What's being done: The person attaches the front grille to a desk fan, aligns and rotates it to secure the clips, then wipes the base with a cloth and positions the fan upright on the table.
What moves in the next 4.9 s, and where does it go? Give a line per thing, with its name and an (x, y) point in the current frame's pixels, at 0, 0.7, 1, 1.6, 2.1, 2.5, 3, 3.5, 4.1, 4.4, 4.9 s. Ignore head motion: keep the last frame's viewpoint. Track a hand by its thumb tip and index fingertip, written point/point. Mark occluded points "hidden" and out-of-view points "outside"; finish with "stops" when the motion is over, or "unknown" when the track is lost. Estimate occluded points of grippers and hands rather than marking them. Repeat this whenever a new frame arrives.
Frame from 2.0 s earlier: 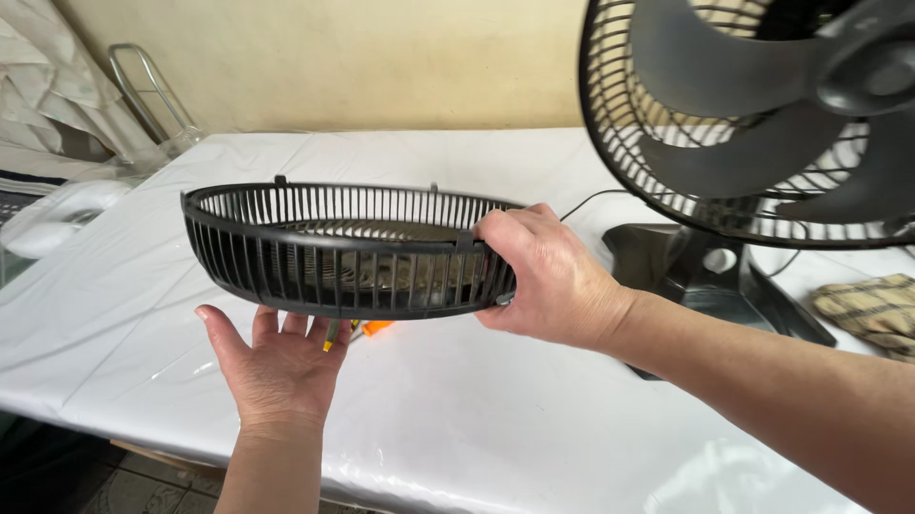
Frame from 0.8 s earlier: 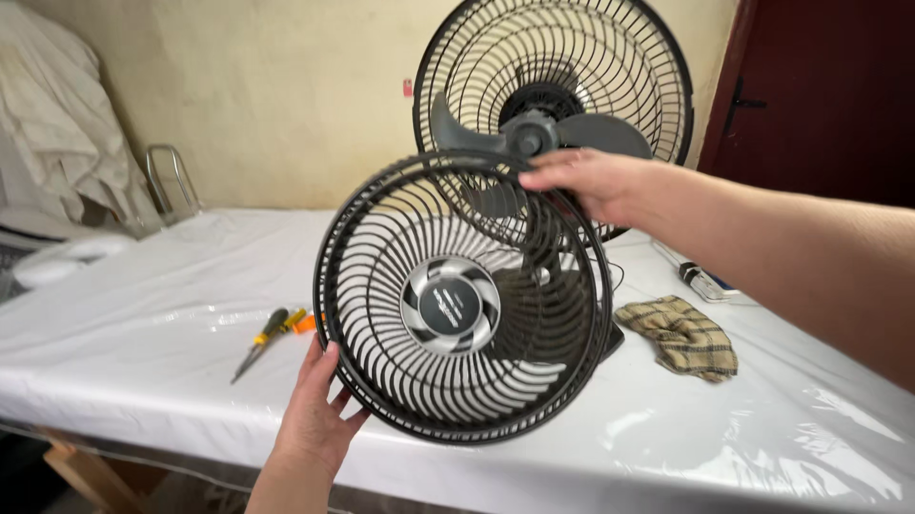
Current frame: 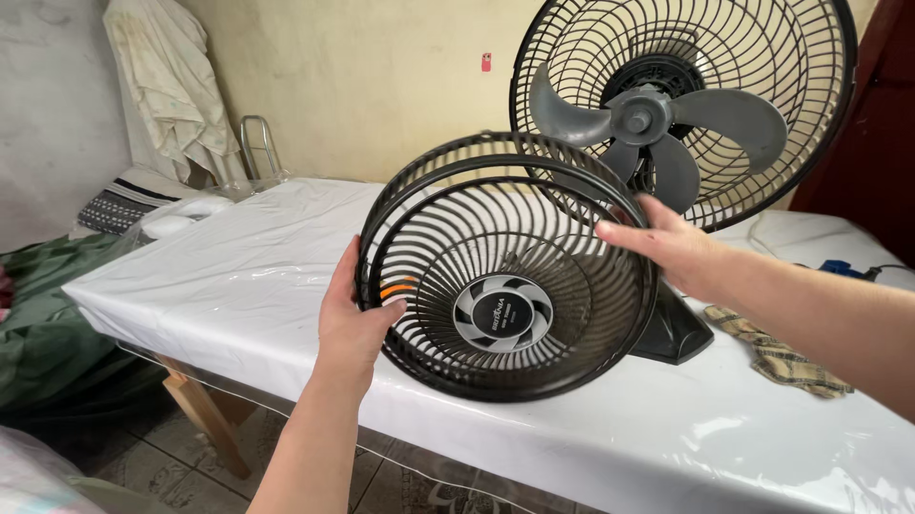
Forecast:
black round front fan grille: (506, 271) (571, 289) (593, 288) (575, 281) (592, 289) (592, 282) (588, 281) (591, 244) (673, 187) (658, 179) (656, 145)
left hand: (403, 306)/(360, 242) (478, 271)/(458, 183) (508, 260)/(464, 183) (477, 184)/(480, 194) (562, 189)/(537, 189) (565, 177)/(548, 207) (565, 179)/(539, 208) (576, 135)/(559, 157) (527, 61)/(531, 90) (543, 117)/(514, 95) (547, 54)/(524, 52)
right hand: (599, 227)/(612, 208) (613, 255)/(659, 171) (630, 272)/(680, 176) (650, 285)/(688, 200) (592, 167)/(577, 169) (596, 176)/(569, 179) (585, 172)/(571, 181) (597, 246)/(622, 126) (723, 110)/(780, 47) (700, 108)/(758, 39) (688, 60)/outside

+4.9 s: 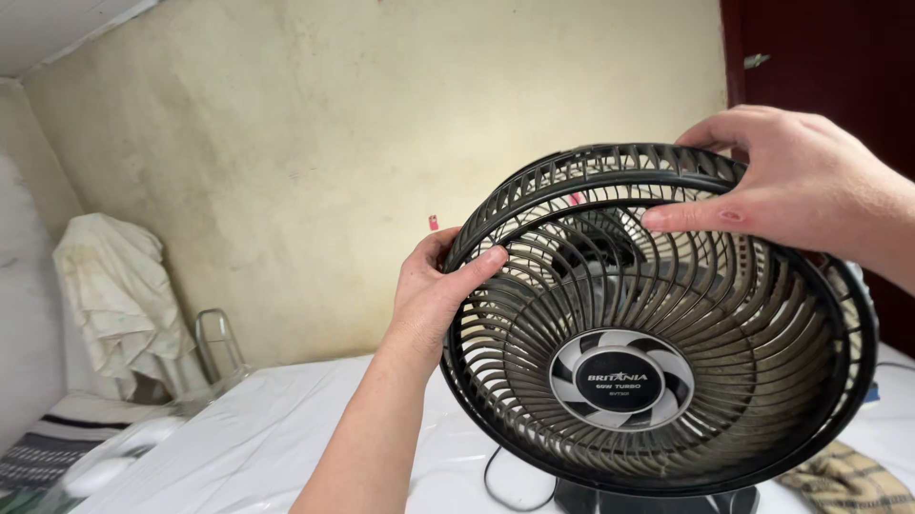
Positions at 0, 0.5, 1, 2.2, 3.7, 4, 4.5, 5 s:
black round front fan grille: (646, 326) (616, 330) (623, 319) (626, 302) (633, 316) (636, 317) (617, 319) (615, 317)
left hand: (498, 252)/(471, 235) (494, 235)/(461, 213) (502, 228)/(483, 211) (491, 225)/(470, 214) (487, 227)/(470, 224) (489, 225)/(473, 224) (472, 240)/(465, 237) (474, 240)/(463, 232)
right hand: (651, 232)/(702, 156) (625, 230)/(685, 162) (619, 215)/(678, 156) (599, 205)/(646, 134) (626, 208)/(674, 157) (615, 203)/(633, 150) (594, 224)/(613, 180) (589, 231)/(610, 174)

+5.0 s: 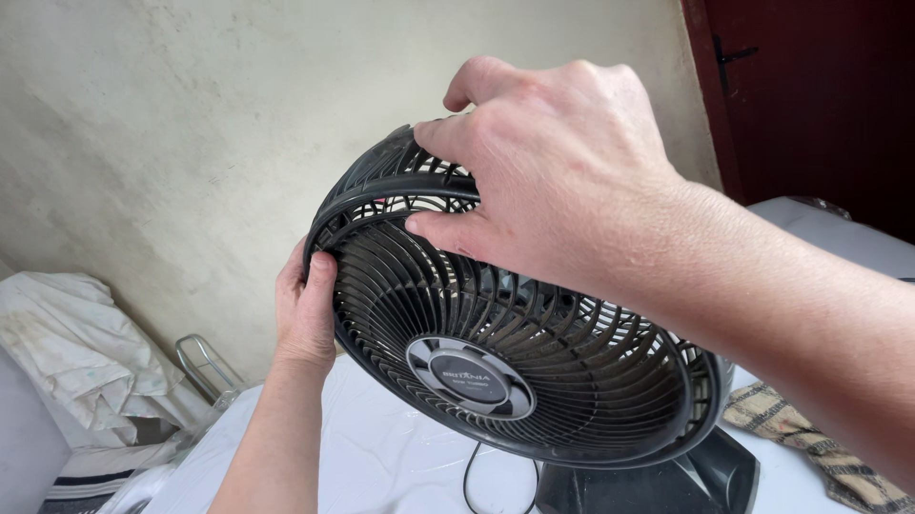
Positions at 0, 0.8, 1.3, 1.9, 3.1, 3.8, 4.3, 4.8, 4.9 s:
black round front fan grille: (512, 311) (522, 297) (465, 336) (564, 327) (515, 316) (524, 321) (529, 316) (526, 306) (525, 305)
left hand: (324, 249)/(338, 229) (344, 217)/(335, 205) (277, 292)/(271, 268) (363, 221)/(354, 163) (296, 301)/(322, 278) (320, 270)/(359, 264) (331, 262)/(361, 259) (318, 242)/(350, 252) (315, 243)/(352, 257)
right hand: (416, 229)/(435, 135) (447, 184)/(471, 95) (527, 308)/(524, 103) (679, 261)/(737, 121) (657, 214)/(719, 109) (653, 234)/(733, 142) (628, 223)/(718, 116) (434, 165)/(454, 61) (424, 150)/(446, 71)

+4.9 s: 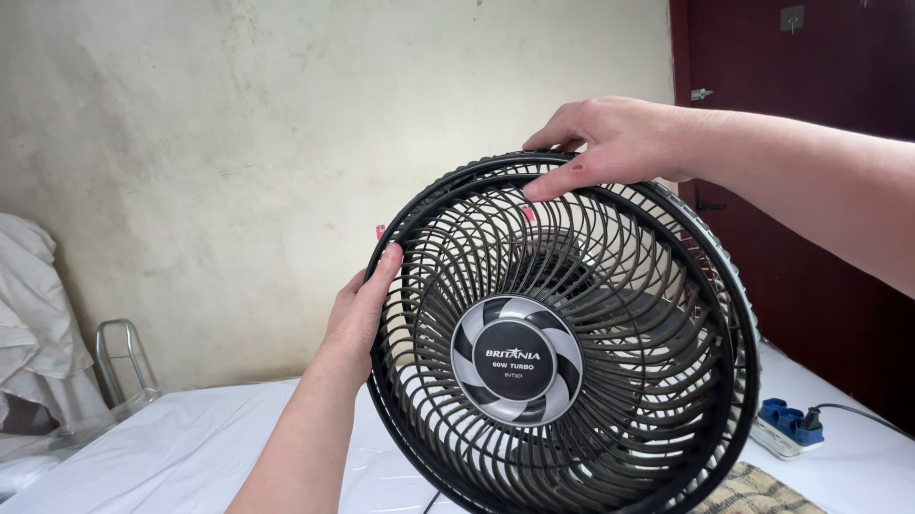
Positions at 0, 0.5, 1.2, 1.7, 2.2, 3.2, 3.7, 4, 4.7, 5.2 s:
black round front fan grille: (553, 338) (555, 337) (552, 339) (546, 353) (544, 352) (548, 348) (548, 339) (556, 329) (529, 332) (554, 337)
left hand: (391, 248)/(396, 272) (395, 260)/(397, 272) (386, 259)/(398, 271) (374, 255)/(395, 282) (376, 260)/(397, 283) (378, 276)/(383, 292) (410, 255)/(394, 254) (485, 235)/(456, 185) (474, 242)/(453, 192) (494, 238)/(453, 196)
right hand: (522, 199)/(536, 152) (518, 210)/(531, 154) (511, 214)/(528, 156) (517, 205)/(532, 167) (510, 210)/(531, 164) (533, 240)/(517, 168) (521, 235)/(509, 167) (531, 234)/(510, 165) (528, 243)/(526, 176) (546, 236)/(520, 171)

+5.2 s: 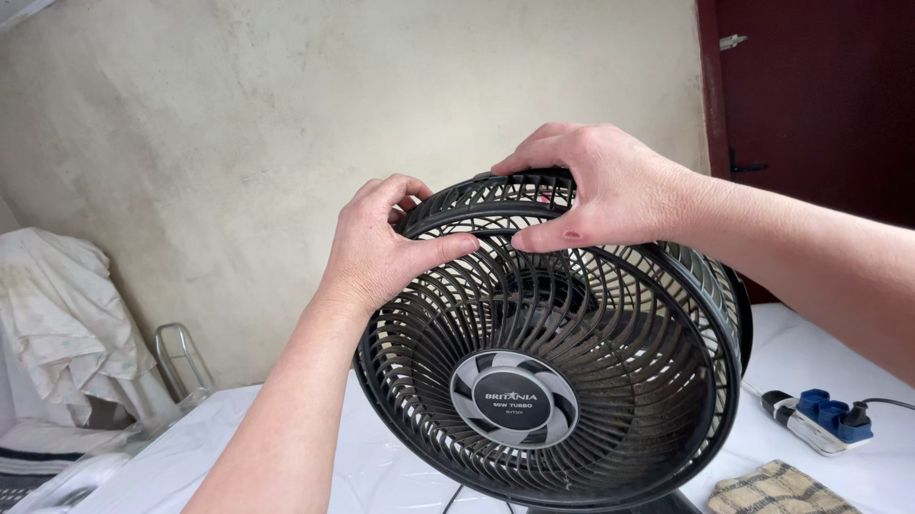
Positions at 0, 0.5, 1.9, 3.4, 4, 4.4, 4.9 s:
black round front fan grille: (540, 350) (547, 338) (547, 328) (551, 309) (536, 313) (530, 322) (518, 315)
black desk fan with gray blades: (550, 331) (535, 328) (555, 327) (539, 310) (529, 313) (524, 323) (509, 319)
left hand: (474, 247)/(431, 203) (505, 240)/(427, 213) (477, 246)/(432, 202) (490, 234)/(420, 186) (427, 263)/(364, 216) (391, 283)/(369, 254) (371, 287)/(363, 273)
right hand: (525, 244)/(499, 172) (549, 233)/(501, 165) (533, 241)/(504, 173) (540, 245)/(504, 164) (526, 249)/(494, 171) (529, 246)/(497, 168) (533, 227)/(506, 161)

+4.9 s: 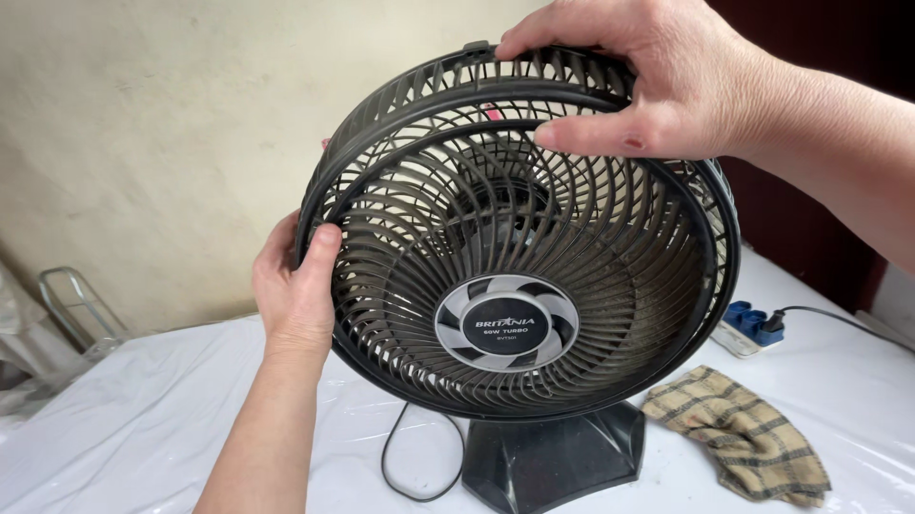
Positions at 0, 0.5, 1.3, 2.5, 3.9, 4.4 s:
black round front fan grille: (518, 250) (510, 249) (482, 248) (501, 259) (507, 255) (524, 251)
black desk fan with gray blades: (512, 254) (484, 254) (463, 275) (470, 281) (477, 276) (492, 275)
left hand: (335, 224)/(317, 209) (359, 306)/(333, 262) (411, 285)/(340, 266) (427, 341)/(330, 274) (440, 343)/(342, 256) (366, 283)/(387, 271)
right hand: (550, 142)/(517, 54) (554, 105)/(519, 39) (519, 275)/(531, 155) (447, 284)/(411, 123) (468, 273)/(428, 116) (499, 271)/(457, 114)

